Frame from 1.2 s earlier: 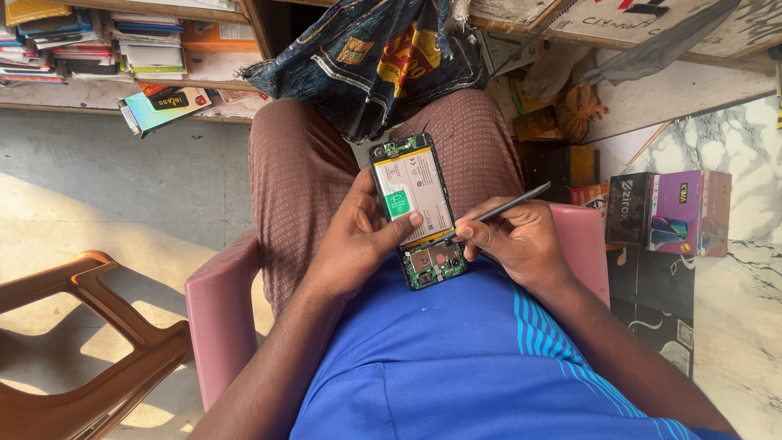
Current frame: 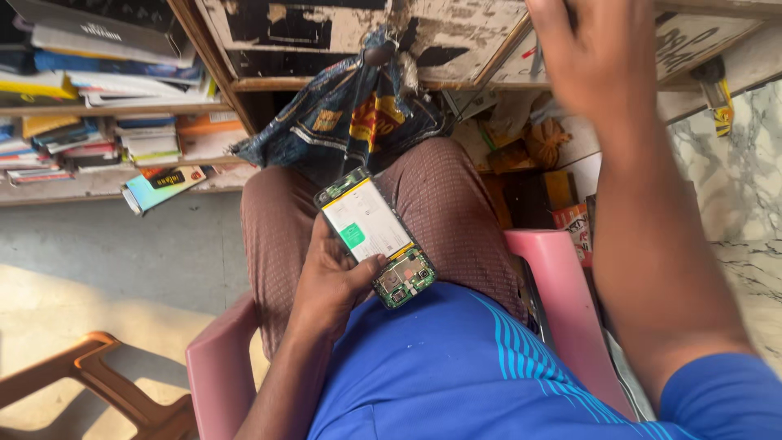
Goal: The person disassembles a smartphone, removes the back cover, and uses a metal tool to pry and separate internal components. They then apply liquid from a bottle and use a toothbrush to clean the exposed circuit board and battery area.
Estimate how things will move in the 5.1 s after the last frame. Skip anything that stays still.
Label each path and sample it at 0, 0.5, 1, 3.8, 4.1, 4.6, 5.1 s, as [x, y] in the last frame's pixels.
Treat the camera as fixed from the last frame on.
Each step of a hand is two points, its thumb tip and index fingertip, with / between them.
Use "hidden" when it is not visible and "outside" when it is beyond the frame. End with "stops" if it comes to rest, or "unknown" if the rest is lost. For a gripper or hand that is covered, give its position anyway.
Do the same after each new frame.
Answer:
opened smartphone with exposed battery: [375, 237] [351, 223] [335, 208] [372, 227] [393, 241] [402, 248] [405, 248]
purple toothbrush: hidden hidden hidden outside [429, 173] [444, 186] [451, 182]
left hand: [383, 262]/[355, 203] [363, 243]/[324, 195] [351, 226]/[302, 183] [380, 255]/[311, 172] [399, 268]/[343, 173] [404, 279]/[362, 179] [406, 280]/[364, 180]

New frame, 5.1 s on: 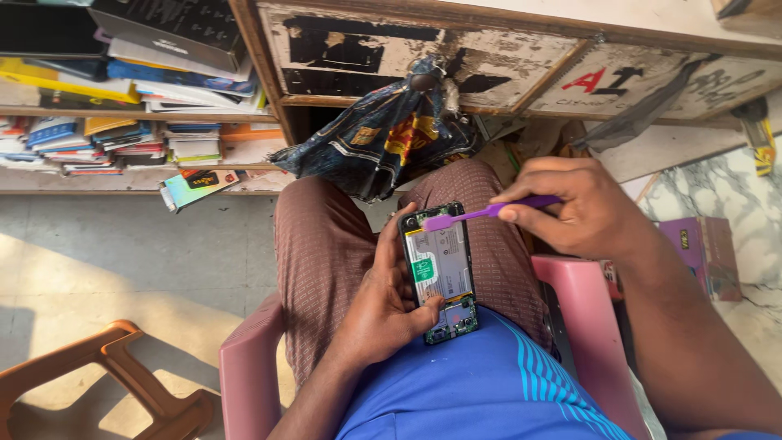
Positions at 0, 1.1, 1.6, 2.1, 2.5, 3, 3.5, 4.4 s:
opened smartphone with exposed battery: [440, 271] [425, 261] [423, 263] [426, 265] [426, 264] [425, 263] [437, 270] [439, 275]
purple toothbrush: [491, 210] [494, 284] [492, 281] [488, 286] [482, 290] [499, 281] [475, 215] [483, 214]
left hand: [439, 303]/[404, 201] [429, 290]/[380, 200] [429, 291]/[392, 207] [429, 290]/[408, 222] [430, 289]/[413, 226] [429, 289]/[416, 226] [438, 297]/[406, 208] [440, 304]/[427, 230]
right hand: [496, 219]/[491, 205] [502, 293]/[498, 274] [500, 290]/[497, 272] [499, 291]/[498, 275] [501, 294]/[500, 278] [519, 285]/[515, 268] [495, 221]/[494, 204] [505, 218]/[502, 202]

